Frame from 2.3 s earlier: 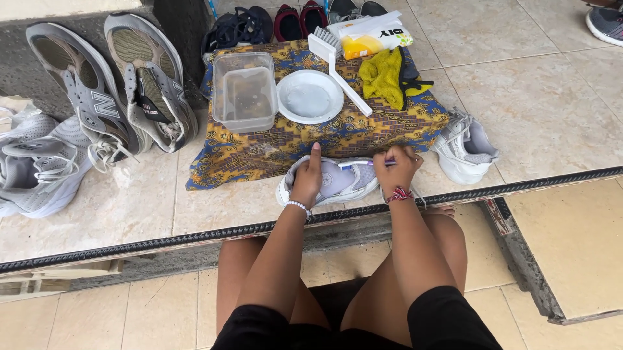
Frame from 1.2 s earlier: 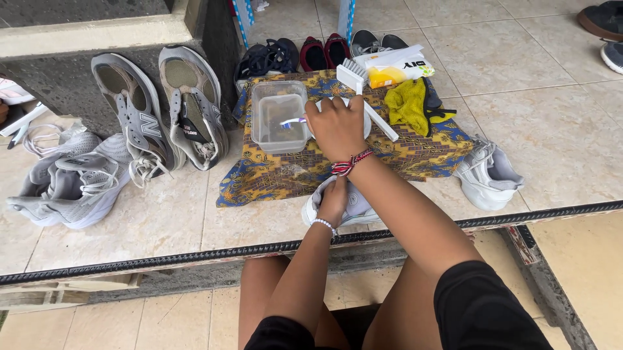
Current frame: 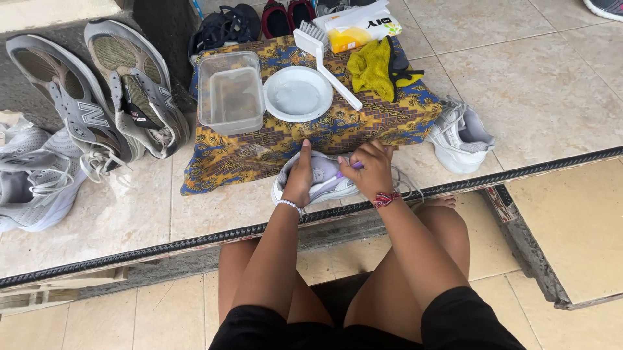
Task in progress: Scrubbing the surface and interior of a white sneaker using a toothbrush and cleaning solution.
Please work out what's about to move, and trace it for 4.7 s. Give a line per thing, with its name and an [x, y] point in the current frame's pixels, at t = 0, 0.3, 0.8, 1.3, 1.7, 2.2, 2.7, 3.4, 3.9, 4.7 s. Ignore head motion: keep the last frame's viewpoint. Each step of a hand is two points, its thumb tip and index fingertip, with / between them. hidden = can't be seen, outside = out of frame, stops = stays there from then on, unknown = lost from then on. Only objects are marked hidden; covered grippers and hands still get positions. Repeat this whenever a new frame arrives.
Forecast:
purple and white toothbrush: [343, 172] [345, 171] [351, 169] [363, 154] [352, 161] [353, 165] [358, 166] [351, 167] [357, 154] [355, 154]
left hand: [308, 138]/[310, 156] [308, 137]/[311, 155] [310, 138]/[312, 156] [311, 136]/[314, 153] [314, 137]/[317, 154] [324, 151]/[315, 157] [317, 153]/[324, 161] [320, 150]/[317, 155] stops
right hand: [338, 157]/[355, 167] [341, 154]/[357, 166] [350, 153]/[365, 164] [370, 139]/[379, 155] [357, 146]/[368, 159] [357, 149]/[366, 164] [365, 152]/[371, 162] [344, 157]/[364, 165] [352, 142]/[372, 157] [351, 143]/[368, 156]

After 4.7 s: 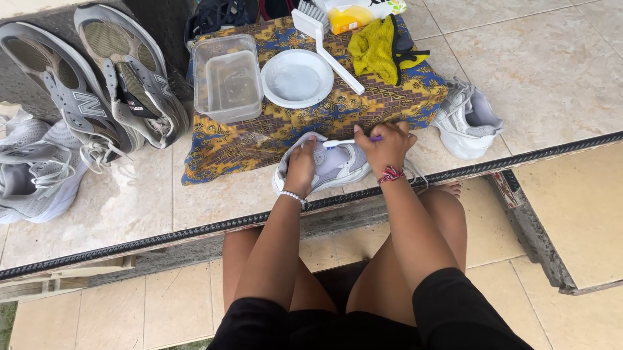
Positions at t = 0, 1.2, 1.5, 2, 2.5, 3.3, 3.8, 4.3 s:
purple and white toothbrush: [358, 141] [366, 152] [362, 153] [369, 144] [357, 155] [342, 158] [361, 144] [353, 151]
left hand: [317, 136]/[319, 144] [334, 157]/[329, 150] [331, 153]/[328, 149] [328, 148]/[326, 147] stops
right hand: [354, 130]/[372, 143] [361, 143]/[378, 150] [358, 143]/[374, 152] [366, 135]/[381, 147] [347, 143]/[365, 152] [333, 149]/[352, 153] [356, 133]/[371, 144] [345, 136]/[359, 149]

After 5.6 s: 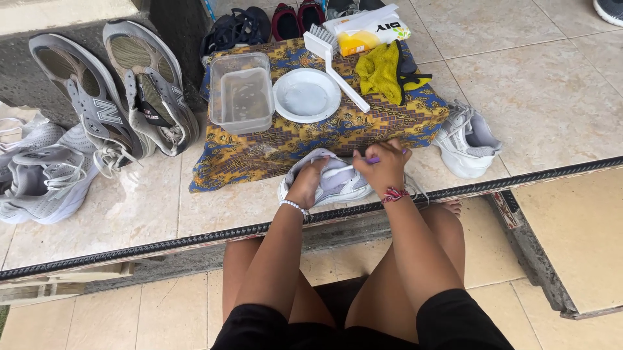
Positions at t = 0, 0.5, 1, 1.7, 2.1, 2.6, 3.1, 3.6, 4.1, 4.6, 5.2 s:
purple and white toothbrush: [357, 165] [373, 157] [366, 158] [366, 164] [376, 164] [387, 156] [373, 159] [367, 157] [348, 154] [303, 182] [302, 181]
left hand: [329, 156]/[327, 160] [327, 157]/[321, 163] [328, 160]/[328, 162] [326, 152]/[324, 158] [339, 179]/[322, 172] [330, 189]/[320, 179] [335, 187]/[329, 181] [326, 189]/[295, 166] [323, 201]/[292, 166] [325, 202]/[295, 167] [323, 206]/[292, 171]
right hand: [353, 153]/[368, 162] [372, 146]/[383, 159] [364, 148]/[376, 159] [366, 152]/[375, 159] [370, 148]/[378, 163] [389, 136]/[396, 157] [361, 144]/[372, 161] [366, 142]/[373, 157] [346, 153]/[354, 154] [311, 185]/[323, 175] [317, 177]/[326, 175]

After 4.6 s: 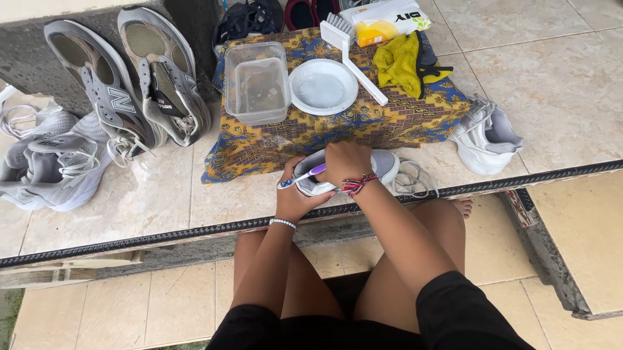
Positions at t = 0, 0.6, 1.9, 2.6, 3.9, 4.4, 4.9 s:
purple and white toothbrush: [313, 172] [313, 171] [284, 86] [351, 136] [395, 152] [394, 155] [378, 167]
left hand: [337, 192]/[306, 157] [335, 196]/[303, 160] [327, 183]/[308, 166] [322, 159]/[301, 158] [335, 170]/[314, 165] [337, 171]/[316, 164] [340, 176]/[312, 157]
right hand: [322, 175]/[334, 165] [328, 167]/[337, 165] [289, 88]/[288, 85] [361, 138]/[356, 142] [399, 136]/[407, 150] [397, 139]/[404, 153] [371, 151]/[384, 163]

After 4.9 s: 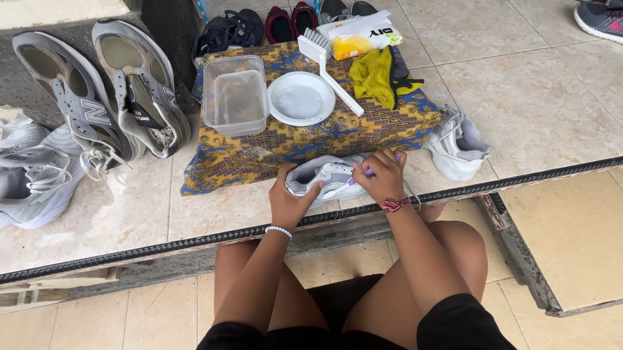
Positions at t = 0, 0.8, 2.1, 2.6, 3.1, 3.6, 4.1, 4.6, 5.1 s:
purple and white toothbrush: [361, 176] [380, 166] [372, 159] [362, 166] [376, 159] [364, 166] [379, 164] [374, 164] [364, 171]
left hand: [324, 185]/[297, 166] [331, 169]/[317, 173] [323, 159]/[322, 160] [323, 158]/[323, 161] [322, 159]/[323, 161] [321, 158]/[321, 163] [320, 157]/[320, 162] [322, 161]/[321, 165] [323, 163]/[320, 166]
right hand: [354, 161]/[366, 173] [383, 150]/[388, 163] [375, 143]/[378, 155] [356, 151]/[364, 163] [378, 143]/[383, 157] [363, 151]/[368, 164] [382, 148]/[386, 161] [377, 148]/[381, 163] [364, 156]/[368, 169]

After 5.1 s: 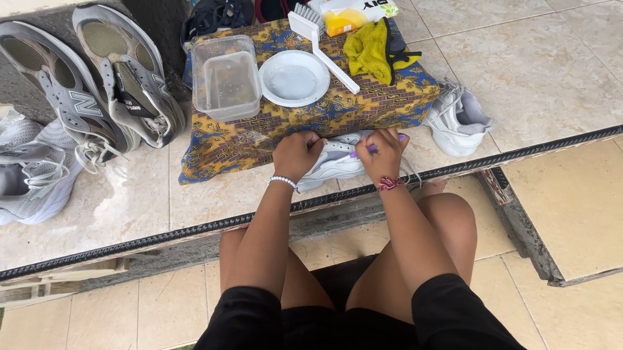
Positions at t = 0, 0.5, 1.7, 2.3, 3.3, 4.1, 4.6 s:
purple and white toothbrush: [363, 152] [371, 147] [371, 146] [358, 150] [357, 150] [343, 138] [280, 96]
left hand: [320, 145]/[318, 149] [317, 145]/[317, 150] [308, 132]/[314, 146] [280, 131]/[304, 147] [280, 138]/[299, 149] [281, 157]/[292, 136] [280, 158]/[300, 144]
right hand: [362, 136]/[367, 149] [375, 130]/[377, 143] [375, 130]/[378, 144] [361, 133]/[364, 149] [359, 133]/[363, 146] [353, 151]/[351, 144] [302, 103]/[297, 98]

